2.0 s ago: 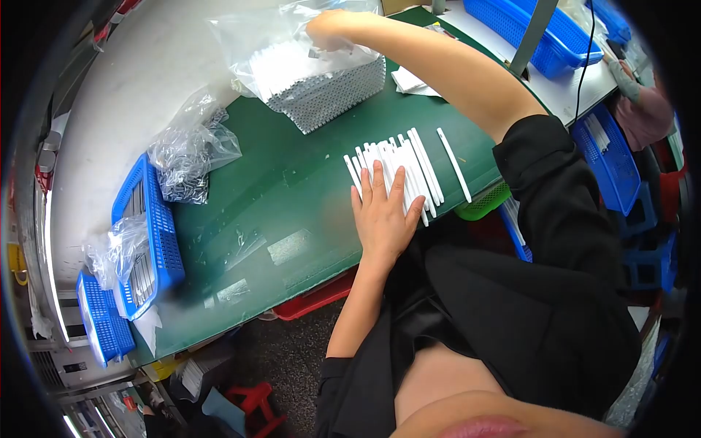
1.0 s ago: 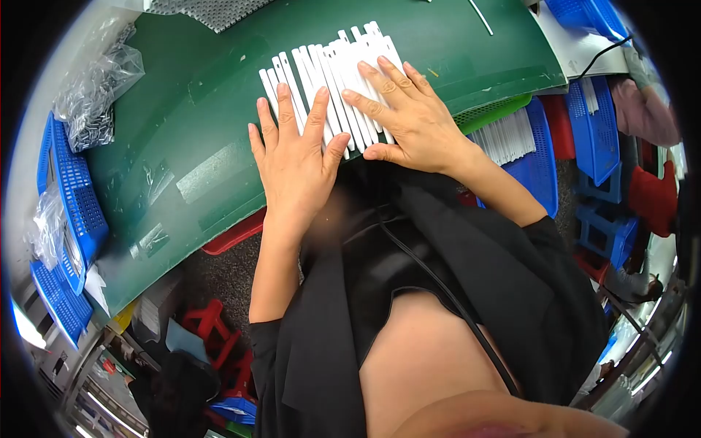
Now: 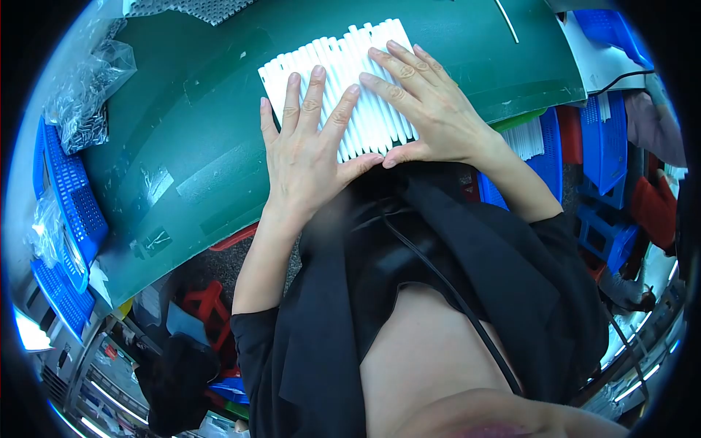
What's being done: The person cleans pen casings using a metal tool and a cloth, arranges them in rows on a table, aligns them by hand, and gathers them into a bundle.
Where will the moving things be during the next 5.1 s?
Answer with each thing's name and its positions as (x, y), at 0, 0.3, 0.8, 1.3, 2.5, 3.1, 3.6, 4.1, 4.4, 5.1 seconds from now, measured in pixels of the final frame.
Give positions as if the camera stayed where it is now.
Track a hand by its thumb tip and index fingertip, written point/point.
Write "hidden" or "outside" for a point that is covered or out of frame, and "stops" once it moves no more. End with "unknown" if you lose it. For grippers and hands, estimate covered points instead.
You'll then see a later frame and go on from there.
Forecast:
bunch of white pen casings: (342, 90) (340, 92) (355, 86) (370, 81) (346, 90) (336, 95) (358, 89) (370, 83) (377, 80) (374, 89)
left hand: (371, 159)/(355, 89) (368, 179)/(349, 111) (393, 190)/(383, 113) (417, 181)/(413, 105) (364, 197)/(367, 139) (345, 202)/(342, 147) unknown
right hand: (382, 160)/(363, 77) (383, 169)/(355, 94) (397, 164)/(373, 100) (423, 154)/(403, 93) (392, 180)/(358, 125) unknown

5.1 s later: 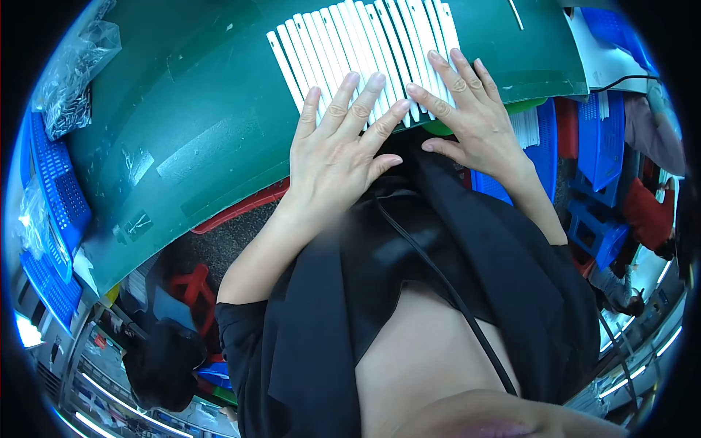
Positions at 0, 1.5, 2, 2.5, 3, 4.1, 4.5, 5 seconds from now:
bunch of white pen casings: (367, 64) (336, 69) (327, 66) (297, 78) (275, 88) (284, 84) (303, 75) (315, 70)
left hand: (395, 163)/(407, 104) (390, 137)/(409, 92) (358, 156)/(374, 106) (314, 176)/(308, 124) (280, 188)/(269, 140) (301, 191)/(290, 134) (331, 180)/(324, 120) (359, 174)/(356, 111)
right hand: (428, 141)/(404, 89) (409, 128)/(405, 72) (390, 147)/(372, 87) (343, 154)/(310, 112) (310, 178)/(264, 128) (330, 170)/(287, 126) (362, 161)/(321, 110) (388, 151)/(354, 99)

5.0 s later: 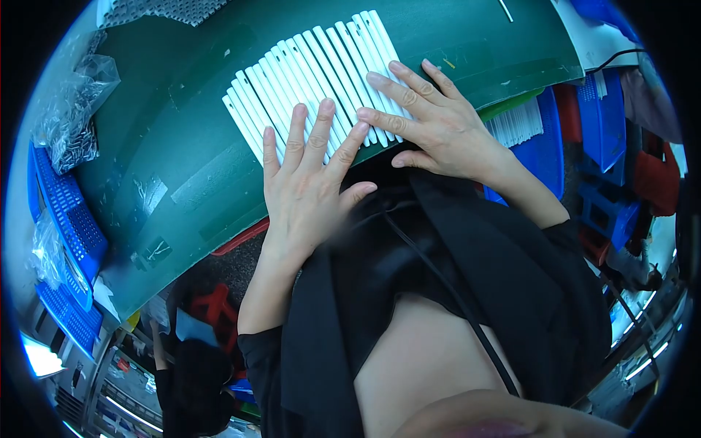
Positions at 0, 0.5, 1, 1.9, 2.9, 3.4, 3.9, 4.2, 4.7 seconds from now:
bunch of white pen casings: (318, 88) (326, 88) (325, 89) (347, 83) (371, 75) (411, 64) (416, 82) (419, 83) (416, 74)
left hand: (372, 185)/(363, 125) (387, 179)/(382, 118) (385, 186)/(384, 121) (394, 194)/(380, 123) (396, 199)/(385, 130) (443, 161)/(443, 98) (359, 92)/(344, 45) (348, 75)/(338, 33) (394, 64)/(364, 12)
right hand: (397, 160)/(359, 113) (411, 153)/(376, 106) (408, 159)/(377, 107) (406, 161)/(374, 113) (408, 170)/(383, 119) (457, 148)/(457, 86) (460, 126)/(472, 51) (470, 108)/(474, 36) (471, 40)/(464, 13)

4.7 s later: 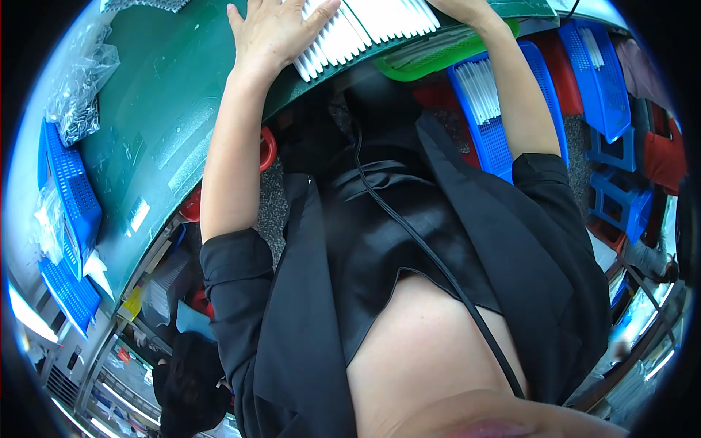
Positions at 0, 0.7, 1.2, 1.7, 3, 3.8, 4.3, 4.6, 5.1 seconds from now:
bunch of white pen casings: (356, 16) (312, 32) (313, 27) (352, 11) (291, 39) (267, 53) (248, 67) (236, 81) (230, 90)
left hand: (327, 8)/outside (246, 53)/(223, 25) (248, 47)/(234, 14) (339, 4)/outside (265, 61)/(277, 26) (197, 76)/(188, 47) (159, 82)/(162, 72) (151, 89)/(153, 80) (150, 93)/(144, 88)
right hand: outside outside outside outside outside (310, 2)/outside (253, 43)/(231, 12) (226, 64)/(205, 35) (200, 88)/(182, 58)

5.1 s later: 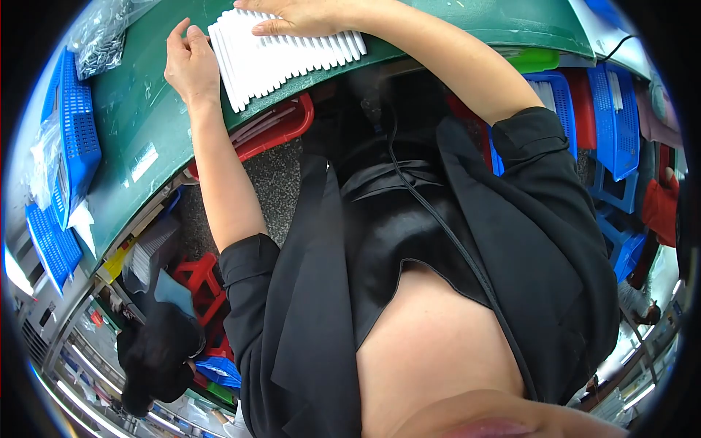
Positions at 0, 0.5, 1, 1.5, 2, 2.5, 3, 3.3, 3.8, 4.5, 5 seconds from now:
left hand: (195, 28)/(188, 23) (195, 31)/(189, 24) (198, 31)/(195, 25) (200, 31)/(196, 26) (227, 21)/(209, 13) (362, 88)/(356, 46) (207, 76)/(192, 56) (251, 76)/(234, 51) (357, 77)/(353, 50) (357, 92)/(357, 61) (197, 69)/(183, 61)

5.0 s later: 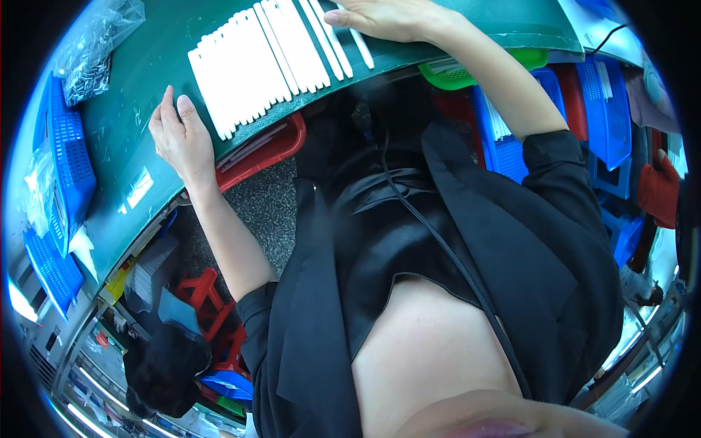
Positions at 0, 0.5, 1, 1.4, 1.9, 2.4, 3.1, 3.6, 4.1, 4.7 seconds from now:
bunch of white pen casings: (263, 60) (262, 60) (262, 60) (262, 60) (263, 61) (311, 39) (363, 25) (305, 6) outside outside
single white pen casing: (355, 33) (396, 12) (496, 65) hidden hidden hidden hidden hidden hidden hidden
left hand: (186, 95)/(171, 86) (185, 98)/(175, 89) (186, 97)/(175, 90) (174, 106)/(171, 93) (171, 110)/(162, 93) (174, 109)/(167, 97) (222, 63)/(219, 49) outside (342, 2)/outside (346, 1)/outside
right hand: (326, 19)/outside (422, 62)/(398, 35) (508, 74)/(504, 62) (433, 27)/(418, 7) (212, 109)/(185, 83) (324, 49)/(290, 13) (433, 5)/outside (304, 29)/(338, 11) (300, 20)/outside outside

